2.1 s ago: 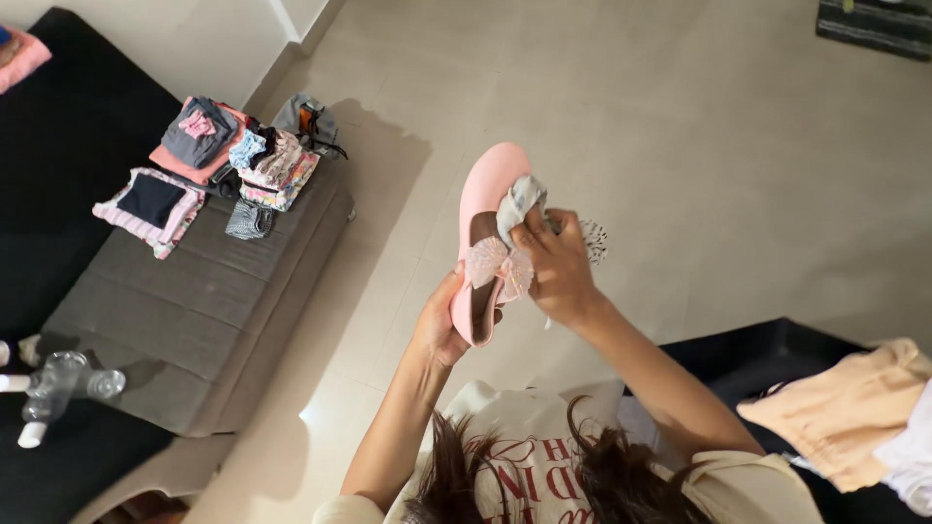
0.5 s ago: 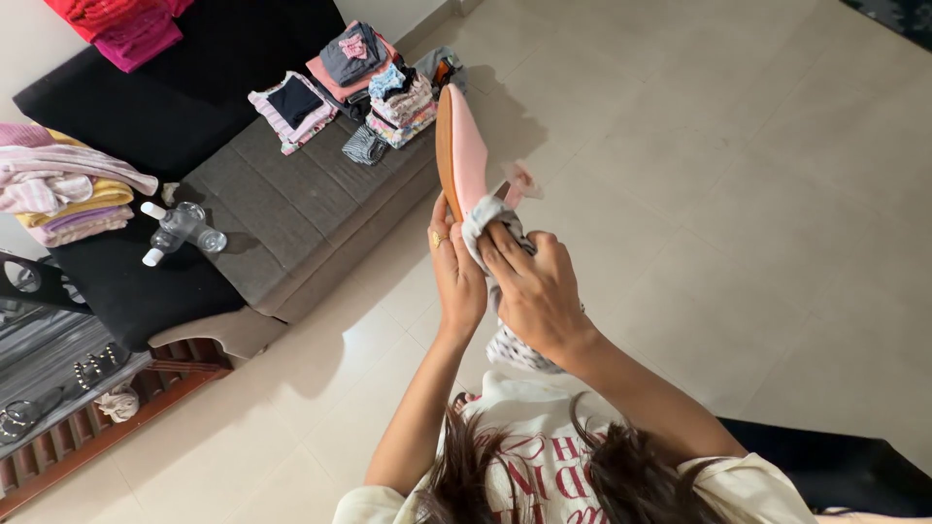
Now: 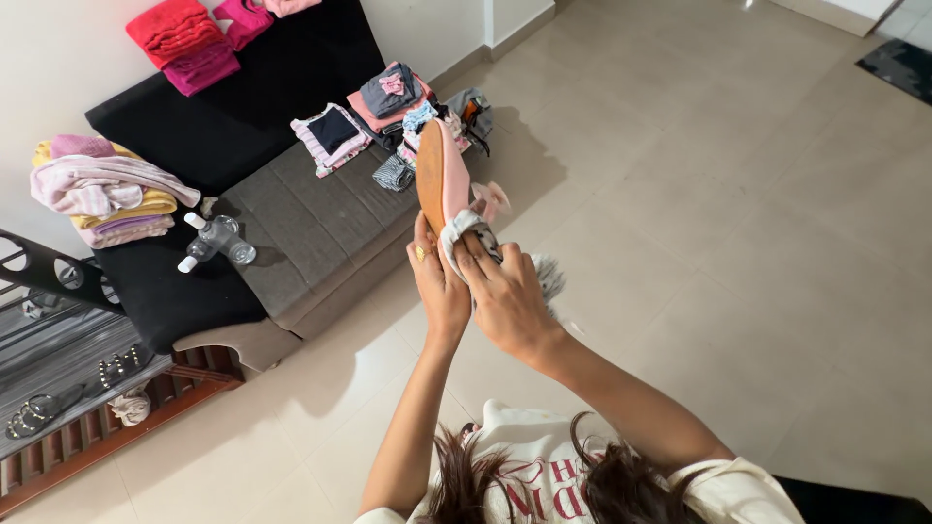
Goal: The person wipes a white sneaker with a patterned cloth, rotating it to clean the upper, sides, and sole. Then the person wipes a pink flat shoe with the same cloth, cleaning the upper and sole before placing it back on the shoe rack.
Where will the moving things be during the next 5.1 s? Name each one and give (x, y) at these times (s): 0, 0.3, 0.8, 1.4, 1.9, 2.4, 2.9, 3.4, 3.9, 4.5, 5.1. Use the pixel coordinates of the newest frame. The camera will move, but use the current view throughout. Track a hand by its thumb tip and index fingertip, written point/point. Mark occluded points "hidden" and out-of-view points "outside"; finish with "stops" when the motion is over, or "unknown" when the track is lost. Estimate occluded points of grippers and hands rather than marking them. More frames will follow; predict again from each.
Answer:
pink flat shoe with bow: (446, 194) (417, 181) (235, 278) (77, 457) outside outside outside outside outside outside outside
white patterned cloth: (469, 231) (445, 183) (321, 298) (150, 432) outside outside outside outside outside outside outside
left hand: (449, 240)/(426, 213) (433, 224)/(407, 201) (245, 310)/(240, 286) (154, 457)/(98, 499) outside outside outside outside outside outside outside
right hand: (475, 280)/(453, 237) (441, 223)/(429, 179) (360, 315)/(319, 311) (184, 421)/(132, 452) outside outside outside outside outside outside outside

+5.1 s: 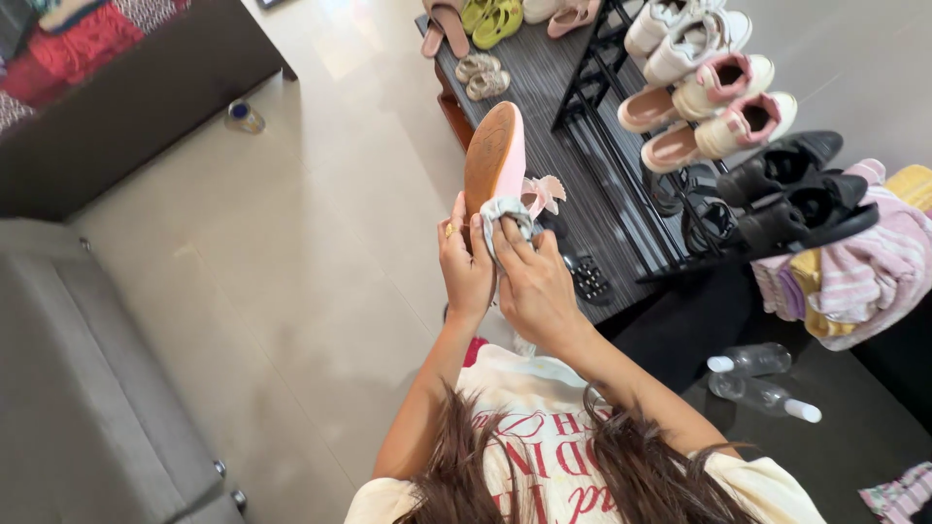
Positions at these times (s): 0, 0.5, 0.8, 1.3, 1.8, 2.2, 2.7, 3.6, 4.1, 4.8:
pink flat shoe with bow: (495, 178) (382, 71) (326, 65) (333, 61) (375, 16) (500, 34) (561, 40) (604, 69) (614, 69) (633, 73)
white patterned cloth: (505, 221) (404, 141) (409, 169) (370, 143) (426, 144) (515, 73) (639, 33) (672, 74) (665, 74) (723, 81)
left hand: (475, 219)/(462, 195) (356, 108)/(383, 92) (298, 94)/(347, 75) (294, 91)/(357, 74) (308, 43)/(395, 25) (426, 53)/(488, 51) (485, 13)/(554, 61) (593, 37)/(597, 66) (603, 49)/(633, 48) (596, 16)/(623, 73)
right hand: (509, 273)/(494, 226) (415, 188)/(394, 154) (435, 190)/(410, 150) (383, 186)/(356, 145) (455, 179)/(430, 136) (497, 130)/(488, 82) (615, 83)/(625, 38) (653, 106)/(661, 68) (643, 109)/(650, 67) (665, 113)/(680, 86)

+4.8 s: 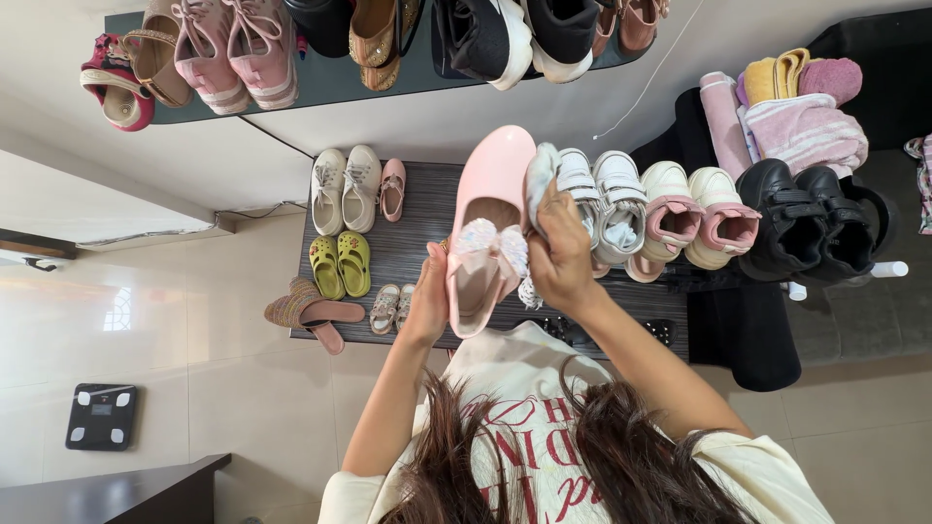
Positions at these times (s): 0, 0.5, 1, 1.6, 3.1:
pink flat shoe with bow: (486, 230) (461, 208) (489, 238) (494, 237) (455, 183)
white patterned cloth: (542, 186) (516, 281) (529, 170) (531, 192) (540, 260)
left hand: (432, 243)/(478, 232) (419, 228)/(463, 224) (438, 235)/(477, 225) (438, 241)/(480, 236) (422, 207)/(479, 195)
right hand: (539, 232)/(528, 217) (551, 296)/(526, 278) (518, 208)/(512, 187) (533, 232)/(504, 207) (537, 273)/(519, 253)

